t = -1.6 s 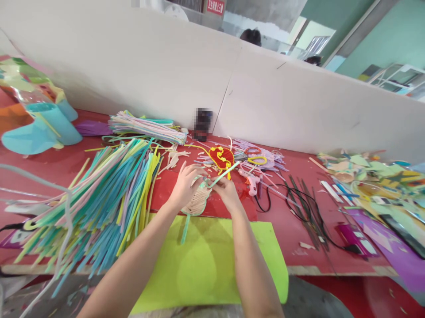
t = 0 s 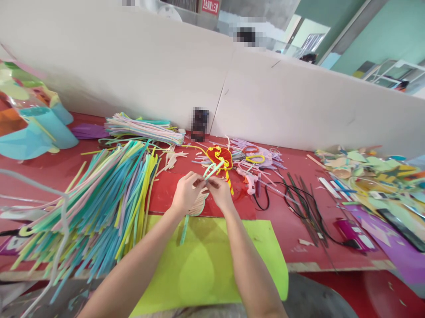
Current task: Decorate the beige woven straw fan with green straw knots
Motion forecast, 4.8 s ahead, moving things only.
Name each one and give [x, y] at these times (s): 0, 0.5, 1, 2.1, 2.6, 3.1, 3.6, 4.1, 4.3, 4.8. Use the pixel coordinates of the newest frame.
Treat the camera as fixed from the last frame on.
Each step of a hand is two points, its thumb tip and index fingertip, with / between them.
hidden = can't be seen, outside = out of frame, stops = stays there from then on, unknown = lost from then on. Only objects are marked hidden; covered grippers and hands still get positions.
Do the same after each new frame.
light green straw: [210, 173] [201, 178] [199, 178] [202, 177] [202, 177] [205, 172] [203, 174] stops
left hand: [204, 182]/[206, 182] [201, 179]/[199, 180] [197, 177]/[195, 177] [200, 178]/[199, 178] [199, 178]/[197, 179] [200, 177]/[201, 178] [202, 183]/[203, 185] [201, 182]/[201, 187] stops

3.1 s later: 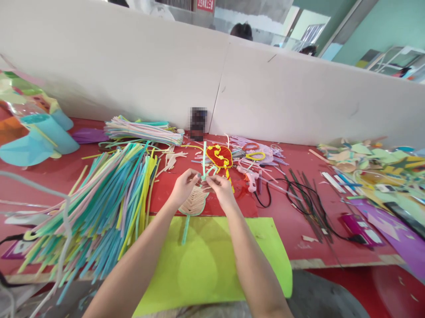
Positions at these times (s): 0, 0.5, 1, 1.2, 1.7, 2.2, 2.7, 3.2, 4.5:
light green straw: [204, 171] [202, 173] [200, 175] [200, 175] [201, 174] [203, 173] [205, 172] [205, 174] [208, 179]
left hand: [199, 176]/[200, 178] [201, 183]/[203, 185] [200, 182]/[200, 186] [200, 181]/[199, 187] [200, 179]/[199, 184] [201, 181]/[202, 183] [201, 182]/[202, 184] [198, 177]/[199, 182] [200, 186]/[208, 182]
right hand: [207, 178]/[205, 180] [208, 179]/[206, 181] [207, 178]/[205, 181] [206, 179]/[203, 181] [207, 178]/[205, 180] [207, 179]/[205, 181] [206, 180]/[205, 182] [206, 179]/[205, 181] [208, 187]/[207, 188]

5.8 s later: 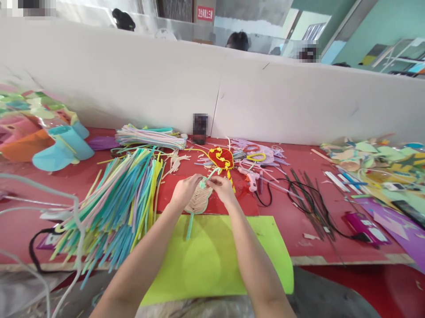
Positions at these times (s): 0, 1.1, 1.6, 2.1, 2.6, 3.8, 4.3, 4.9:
left hand: [201, 180]/[203, 178] [205, 184]/[204, 180] [202, 186]/[209, 183] [206, 187]/[210, 188] [207, 184]/[206, 184] [205, 180]/[204, 181] stops

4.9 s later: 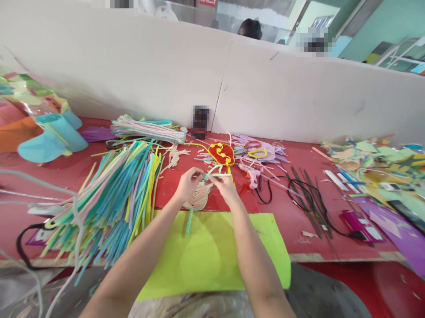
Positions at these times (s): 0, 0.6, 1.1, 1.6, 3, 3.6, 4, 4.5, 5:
right hand: [210, 176]/[206, 177] [210, 175]/[208, 179] [211, 175]/[209, 176] [212, 172]/[210, 173] stops

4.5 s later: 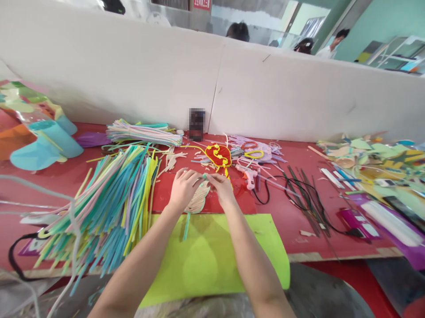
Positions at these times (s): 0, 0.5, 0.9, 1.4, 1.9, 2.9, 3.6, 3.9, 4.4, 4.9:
left hand: [202, 179]/[204, 178] [200, 178]/[201, 178] [200, 178]/[201, 179] [199, 179]/[201, 179] [201, 187]/[204, 188] [199, 178]/[201, 178] [200, 185]/[208, 182] [204, 186]/[206, 187] [204, 183]/[201, 178] [203, 181]/[202, 182]
right hand: [208, 175]/[206, 177] [208, 175]/[206, 174] [206, 178]/[205, 177] [205, 178]/[204, 177] [205, 187]/[205, 185] [206, 175]/[206, 176] [209, 177]/[209, 177] [206, 179]/[206, 180] [205, 182]/[204, 180] [202, 184]/[202, 184]

